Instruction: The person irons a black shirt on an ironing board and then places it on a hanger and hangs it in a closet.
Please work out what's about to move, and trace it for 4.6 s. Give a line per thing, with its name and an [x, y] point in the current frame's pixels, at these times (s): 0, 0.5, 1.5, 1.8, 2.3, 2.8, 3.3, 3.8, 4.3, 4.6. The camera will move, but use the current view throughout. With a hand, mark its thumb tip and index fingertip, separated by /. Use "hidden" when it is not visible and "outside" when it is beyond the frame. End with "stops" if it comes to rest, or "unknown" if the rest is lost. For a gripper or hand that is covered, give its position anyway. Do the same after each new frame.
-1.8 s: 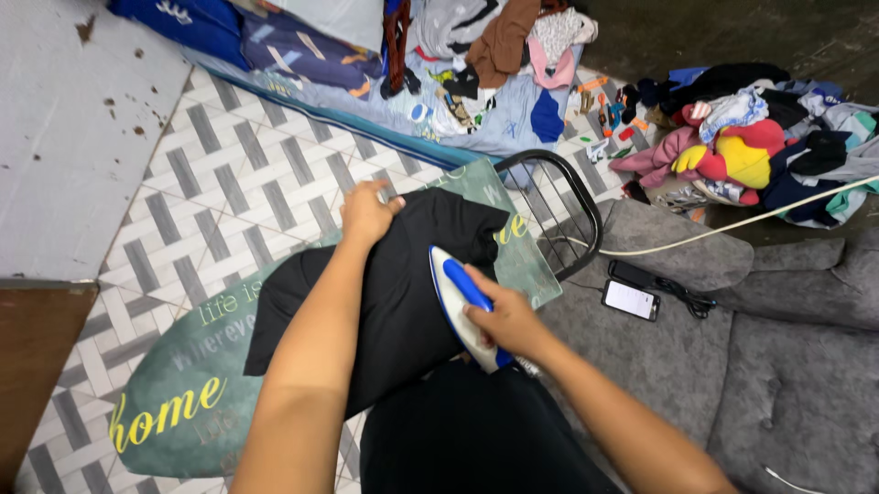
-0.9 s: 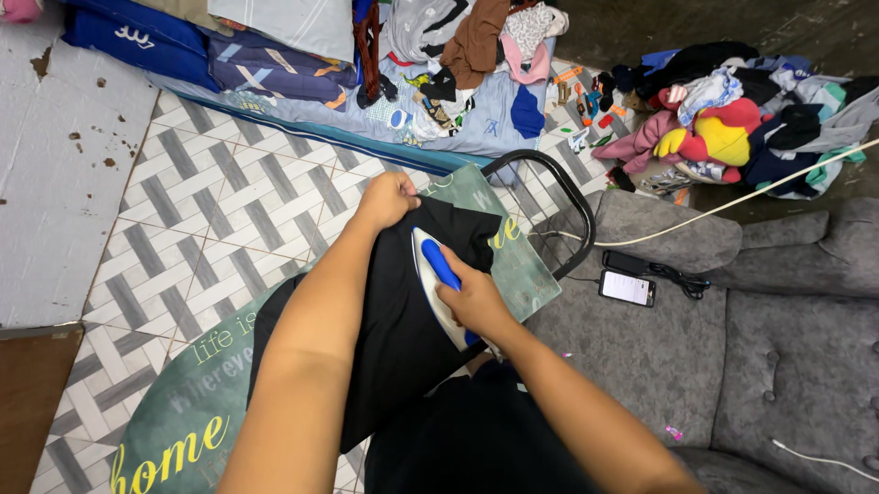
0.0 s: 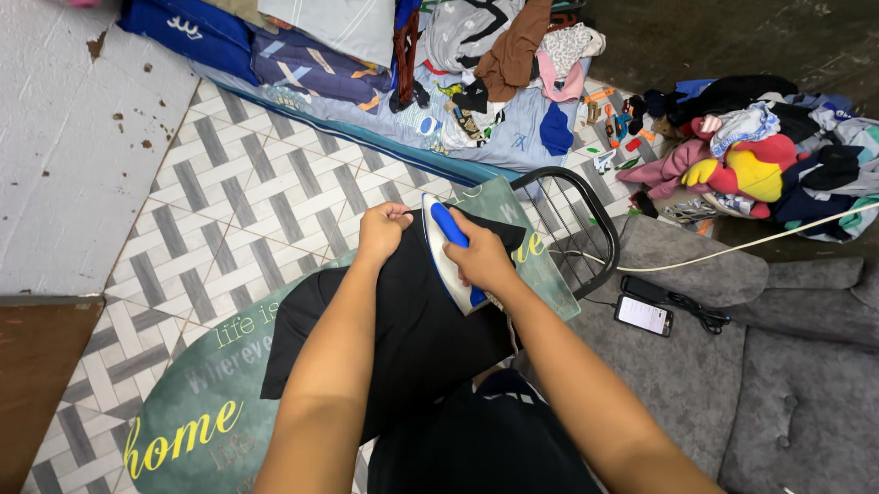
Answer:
blue and white iron: [453, 251] [458, 266] [452, 261] [473, 320] [471, 329] [461, 326] [440, 304] [439, 321] [480, 351] [484, 356]
left hand: [410, 217]/[408, 211] [401, 221]/[395, 210] [383, 259]/[373, 251] [385, 263]/[367, 251] [318, 292]/[305, 285] [294, 285]/[288, 288] [298, 289]/[289, 289] [302, 368]/[287, 361] [379, 335]/[374, 331] [353, 344]/[347, 334]
right hand: [447, 250]/[450, 210] [453, 263]/[452, 220] [444, 257]/[446, 216] [469, 322]/[464, 277] [467, 333]/[459, 289] [454, 328]/[447, 279] [432, 307]/[422, 261] [430, 322]/[420, 279] [487, 360]/[450, 328] [491, 365]/[450, 339]

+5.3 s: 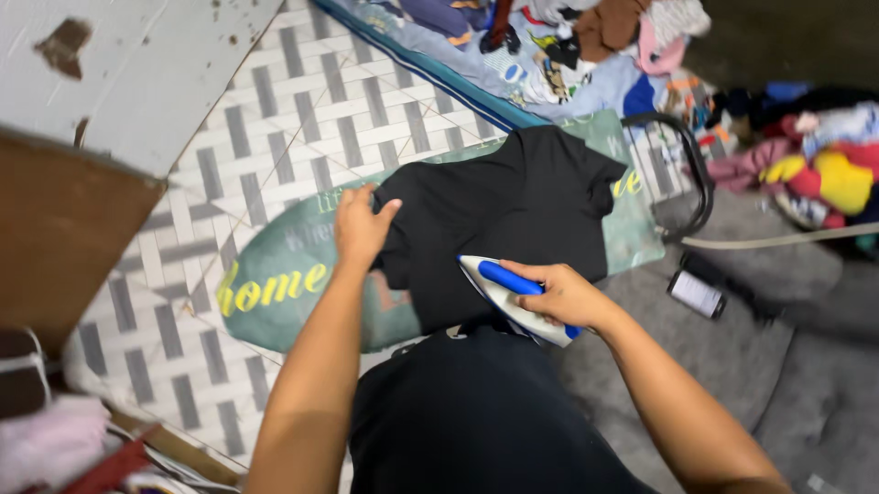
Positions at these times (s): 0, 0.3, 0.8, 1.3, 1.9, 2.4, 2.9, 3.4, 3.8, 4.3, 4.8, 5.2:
blue and white iron: [516, 296] [489, 296] [490, 280] [439, 257] [428, 238] [436, 221] [414, 249] [417, 248] [442, 248] [421, 251] [446, 255] [437, 258]
black short-sleeved shirt: [492, 226] [486, 219] [486, 220] [490, 216] [487, 220] [490, 224] [483, 224] [475, 225] [480, 250] [485, 253] [468, 235] [463, 232]
left hand: [395, 204]/[371, 189] [381, 185]/[371, 185] [398, 181]/[386, 162] [395, 175]/[379, 177] [353, 217]/[343, 220] [355, 223]/[345, 228] [345, 254]/[342, 259] [343, 258]/[329, 264] [403, 286]/[401, 293] [408, 297]/[409, 302] [364, 296]/[366, 293] [348, 260]/[339, 266]
right hand: [519, 301]/[499, 261] [484, 304]/[481, 262] [488, 282]/[493, 240] [433, 257]/[437, 218] [419, 234]/[412, 195] [426, 212]/[431, 174] [407, 250]/[391, 208] [419, 254]/[384, 224] [446, 253]/[404, 238] [424, 256]/[381, 247] [438, 261]/[406, 234] [431, 268]/[408, 233]

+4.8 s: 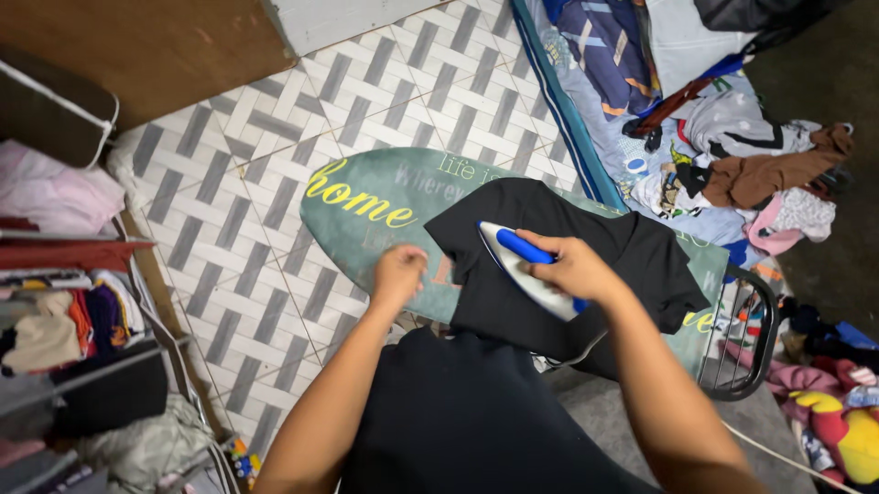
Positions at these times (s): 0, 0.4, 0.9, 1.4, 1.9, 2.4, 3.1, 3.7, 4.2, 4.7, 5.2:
blue and white iron: [532, 270] [521, 268] [520, 281] [523, 289] [565, 327] [525, 325] [513, 334] [509, 331] [514, 350] [533, 338] [516, 319]
left hand: [423, 257]/[425, 256] [432, 220]/[421, 220] [450, 184]/[442, 182] [434, 200]/[423, 198] [446, 248]/[428, 252] [443, 248]/[438, 244] [449, 337]/[443, 333] [449, 341]/[447, 335] [420, 321]/[422, 321] [450, 243]/[443, 241] [439, 246]/[435, 242]
right hand: [523, 271]/[509, 232] [512, 273]/[510, 232] [523, 289]/[502, 250] [521, 298]/[494, 263] [558, 335]/[542, 293] [529, 334]/[504, 297] [517, 337]/[494, 301] [508, 340]/[494, 300] [509, 353]/[492, 312] [529, 341]/[508, 303] [515, 326]/[497, 290]

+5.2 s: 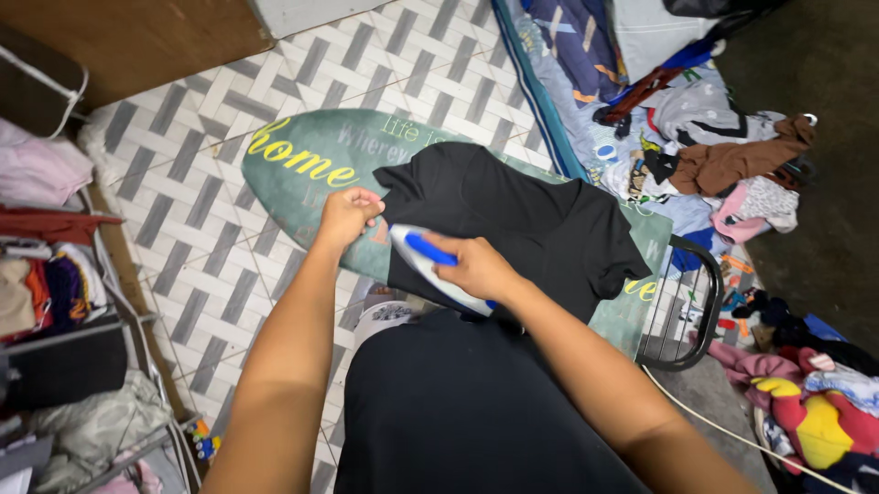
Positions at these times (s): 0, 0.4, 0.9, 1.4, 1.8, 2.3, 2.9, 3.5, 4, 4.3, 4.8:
blue and white iron: [442, 268] [457, 266] [448, 262] [444, 218] [451, 175] [460, 198] [501, 305] [461, 283] [451, 279] [515, 291] [526, 311]
left hand: [382, 206]/[379, 203] [382, 209]/[378, 207] [383, 174]/[367, 164] [377, 174]/[367, 171] [379, 172]/[370, 168] [381, 170]/[372, 167] [373, 225]/[368, 219] [397, 290]/[397, 290] [393, 298]/[393, 296] [380, 270]/[380, 274] [392, 222]/[387, 225]
right hand: [440, 274]/[424, 239] [459, 272]/[454, 228] [444, 252]/[460, 217] [439, 209]/[456, 174] [447, 161]/[466, 135] [457, 181]/[481, 154] [506, 315]/[493, 274] [458, 282]/[439, 254] [447, 286]/[422, 251] [511, 296]/[500, 257] [530, 327]/[515, 289]

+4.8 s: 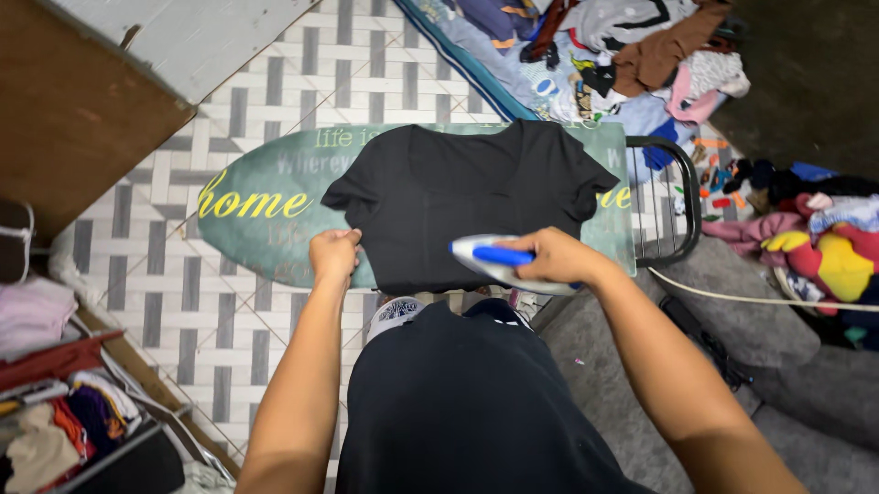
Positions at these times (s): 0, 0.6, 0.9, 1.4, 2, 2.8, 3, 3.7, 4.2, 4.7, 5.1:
blue and white iron: [511, 262] [545, 262] [539, 267] [544, 258] [546, 169] [636, 272] [660, 252] [658, 228] [672, 227] stops
black short-sleeved shirt: [467, 209] [467, 209] [467, 209] [467, 209] [467, 209] [467, 209] [467, 209] [467, 209] [467, 209] [471, 206] [477, 170]
left hand: [359, 230]/[357, 235] [377, 230]/[368, 240] [451, 241]/[440, 233] [453, 249]/[439, 233] [454, 245]/[439, 230] [496, 228]/[480, 217] [559, 220]/[550, 206] [614, 203]/[615, 175] [476, 162]/[467, 138] [349, 176]/[339, 174] [338, 72]/[329, 74]
right hand: [520, 274]/[493, 246] [540, 253]/[536, 222] [541, 264]/[536, 229] [547, 246]/[553, 220] [546, 147]/[545, 141] [653, 266]/[643, 234] [682, 242]/[675, 213] [687, 201]/[695, 188] [587, 165]/[609, 134] [578, 169]/[589, 170] [609, 74]/[623, 70]

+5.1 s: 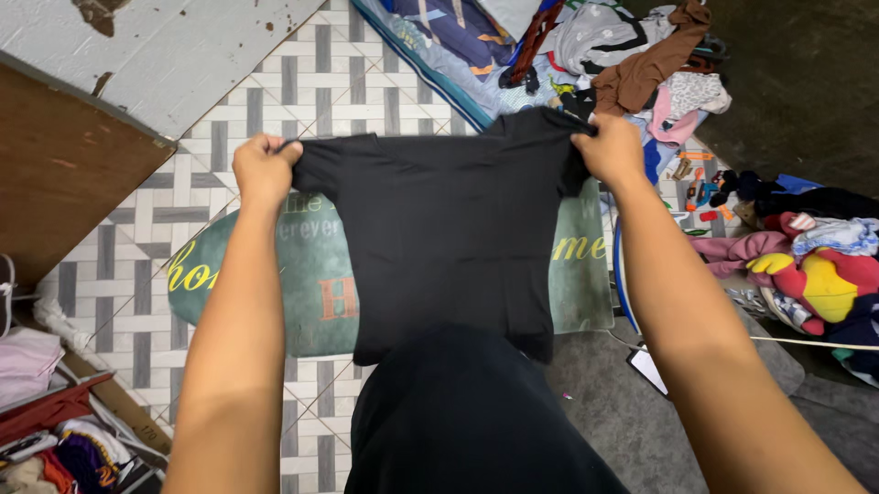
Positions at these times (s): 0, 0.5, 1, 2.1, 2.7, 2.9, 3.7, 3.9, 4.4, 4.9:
blue and white iron: [625, 274] [625, 274] [625, 274] [625, 274] [625, 274] [625, 274] [625, 274] [635, 274] [589, 279] [542, 246]
black short-sleeved shirt: [446, 233] [450, 259] stops
left hand: [297, 148]/[288, 149] [345, 204]/[333, 218] [351, 183]/[336, 191] [400, 368]/[412, 357] [391, 385]/[404, 372] [400, 361]/[400, 349] [505, 314]/[481, 265] [560, 316]/[554, 266] [496, 315]/[472, 252] [488, 331]/[460, 256]
right hand: [574, 137]/[588, 131] [554, 198]/[573, 200] [551, 178]/[565, 194] [539, 348]/[532, 339] [539, 377]/[536, 360] [528, 339]/[529, 324] [587, 287]/[611, 255] [654, 274]/[673, 244] [620, 297]/[631, 255] [556, 241]/[574, 205]

